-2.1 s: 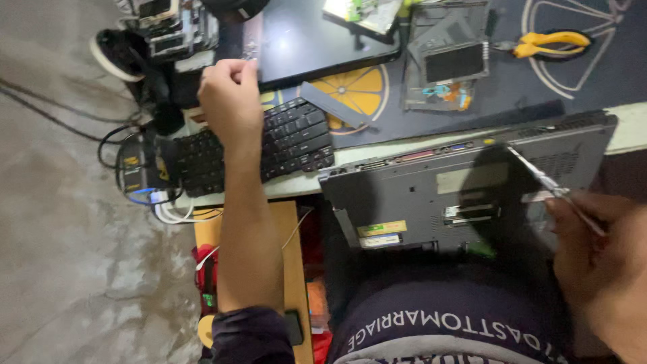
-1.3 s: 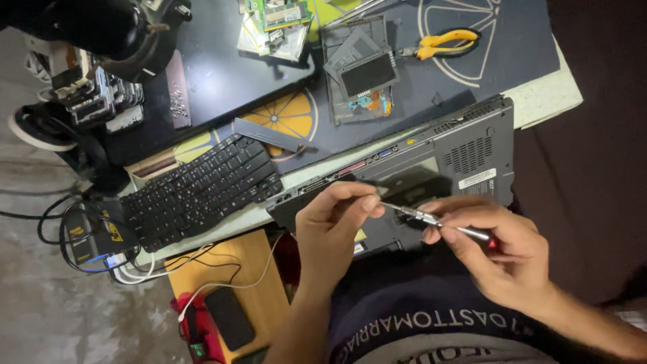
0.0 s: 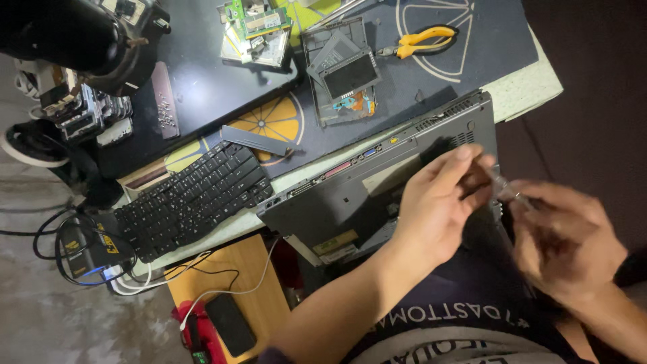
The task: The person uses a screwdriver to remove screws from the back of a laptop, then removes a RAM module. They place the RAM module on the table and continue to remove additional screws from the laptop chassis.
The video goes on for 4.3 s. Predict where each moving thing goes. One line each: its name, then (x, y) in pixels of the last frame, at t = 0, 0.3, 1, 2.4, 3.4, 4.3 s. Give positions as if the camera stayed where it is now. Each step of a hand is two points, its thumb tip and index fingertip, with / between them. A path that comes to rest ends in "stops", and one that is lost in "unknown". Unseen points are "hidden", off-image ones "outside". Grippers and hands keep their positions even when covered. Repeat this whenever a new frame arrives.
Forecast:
silver precision screwdriver: (516, 197) (536, 161) (519, 152) (530, 146) (521, 141) (513, 136)
tiny screw: (453, 163) (488, 118) (485, 114) hidden hidden hidden
left hand: (462, 154)/(474, 154) (483, 135)/(500, 117) (475, 138)/(499, 111) (473, 115)/(453, 99) stops
right hand: (517, 208)/(540, 209) (533, 167)/(563, 177) (527, 161)/(534, 162) (534, 166)/(562, 176) (527, 160)/(552, 170) (529, 162)/(531, 156)

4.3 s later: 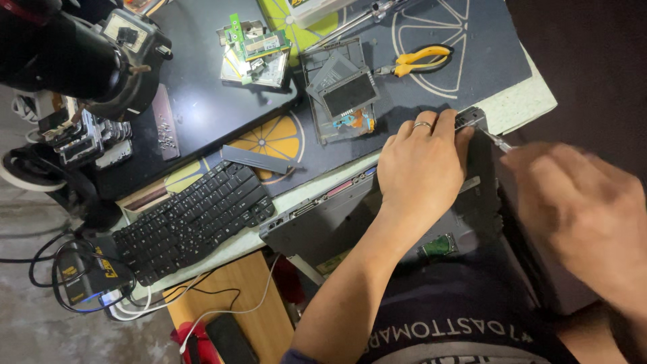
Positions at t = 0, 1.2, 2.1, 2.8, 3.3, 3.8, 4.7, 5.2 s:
silver precision screwdriver: (505, 149) (523, 145) (525, 161) (522, 147) (526, 162) (520, 145) (525, 147) (522, 158)
right hand: (522, 174)/(523, 168) (531, 153)/(565, 173) (528, 175)/(555, 181) (539, 158)/(581, 179) (541, 166)/(576, 179) (535, 161)/(571, 180) (534, 159)/(567, 171) (520, 168)/(554, 171)

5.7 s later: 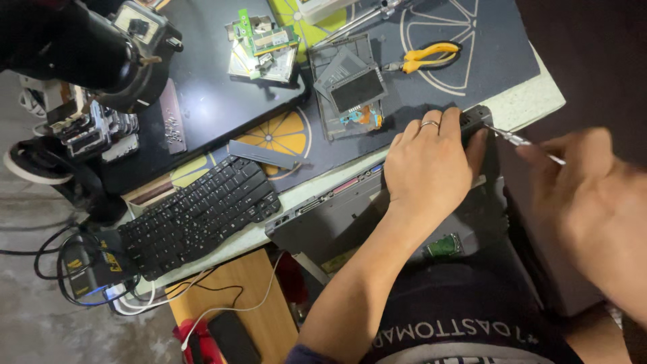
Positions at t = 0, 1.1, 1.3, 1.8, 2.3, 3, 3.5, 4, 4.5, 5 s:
silver precision screwdriver: (526, 145) (497, 165) (470, 156) (410, 130) (410, 134) (410, 125) (411, 126) (414, 130) (417, 133) (451, 244)
left hand: (482, 132)/(454, 113) (416, 178)/(403, 156) (418, 179)/(401, 151) (373, 206)/(355, 182) (350, 235)/(335, 204) (132, 162)/(128, 162) (134, 155)/(138, 160) (142, 137)/(141, 141) (146, 146)/(141, 150) (372, 265)/(368, 254)
right hand: (535, 156)/(567, 166) (512, 182)/(527, 168) (483, 159)/(493, 152) (417, 136)/(431, 130) (425, 147)/(432, 141) (433, 147)/(435, 134) (434, 149)/(438, 135) (433, 148)/(434, 140) (422, 141)/(437, 134) (456, 249)/(456, 238)

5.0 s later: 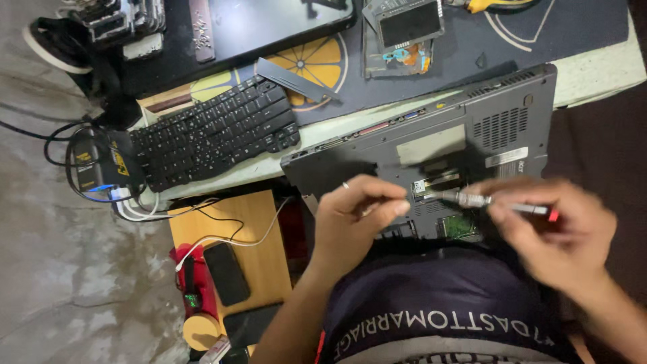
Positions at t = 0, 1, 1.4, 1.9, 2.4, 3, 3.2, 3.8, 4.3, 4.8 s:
silver precision screwdriver: (495, 203) (511, 242) (507, 242) (520, 230) (507, 202) (505, 199) (506, 197) (518, 208) stops
tiny screw: hidden (448, 228) (457, 226) (495, 200) (487, 177) (488, 177) (486, 174) (488, 177) hidden hidden
left hand: (403, 207)/(402, 195) (441, 220)/(451, 222) (448, 222)/(456, 220) (483, 193)/(488, 198) (475, 184)/(493, 177) (467, 185)/(493, 177) (469, 188)/(496, 179) (498, 206)/(521, 207) (507, 189)/(519, 198) (493, 196)/(516, 195)
right hand: (499, 209)/(503, 197) (523, 254)/(523, 239) (526, 266)/(522, 256) (523, 267)/(532, 254) (514, 234)/(520, 227) (512, 227)/(514, 214) (509, 215)/(517, 208) (517, 222)/(547, 221) (514, 229)/(540, 234) (513, 230)/(545, 222)

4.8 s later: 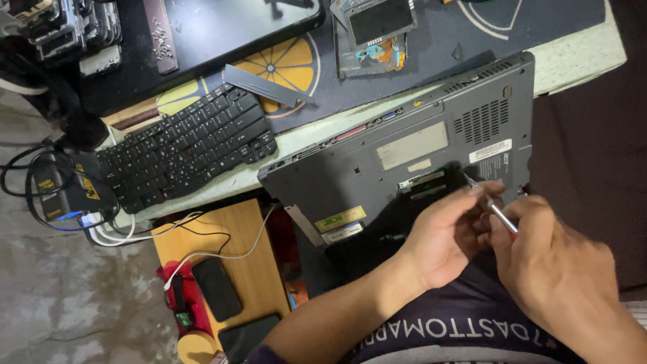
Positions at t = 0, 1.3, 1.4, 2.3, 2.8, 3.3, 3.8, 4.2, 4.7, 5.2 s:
silver precision screwdriver: (493, 207) (493, 210) (493, 214) (524, 197) (535, 167) (548, 175) (505, 105) (450, 20) (521, 65) (488, 167)
gray Acer laptop: (406, 169) (406, 169) (406, 169) (406, 169) (409, 172) (415, 163) (462, 134) (406, 157) (407, 161) (408, 152)
left hand: (471, 194)/(494, 191) (472, 188)/(489, 194) (470, 199)/(496, 192) (498, 244)/(499, 231) (363, 156)/(324, 132) (378, 150)/(331, 141) (349, 184)/(337, 184) (323, 210)/(324, 215) (320, 214)/(281, 201) (414, 164)/(417, 144)
right hand: (493, 228)/(523, 217) (486, 229)/(522, 210) (489, 225)/(512, 213) (520, 217)/(531, 209) (546, 168)/(550, 164) (534, 181)/(537, 181) unknown

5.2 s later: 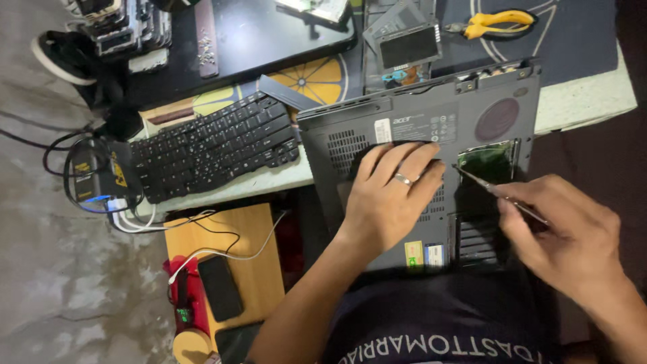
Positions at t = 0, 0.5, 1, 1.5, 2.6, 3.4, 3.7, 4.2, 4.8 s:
silver precision screwdriver: (502, 196) (487, 142) (474, 140) (471, 138) (474, 141) (472, 169) (474, 193) (479, 197) (482, 198)
left hand: (435, 185)/(440, 167) (442, 186)/(440, 159) (407, 108)/(388, 87) (194, 50)/(195, 48) (203, 57)/(199, 53) (399, 160)/(403, 152) (416, 164)/(426, 157) (429, 167)/(439, 162) (425, 164)/(438, 164)
right hand: (503, 203)/(503, 184) (501, 156)/(504, 139) (480, 149)/(489, 141) (478, 147)/(487, 141) (481, 151)/(487, 142) (481, 178)/(487, 161) (479, 203)/(482, 185) (486, 210)/(487, 192) (487, 209)/(488, 191)

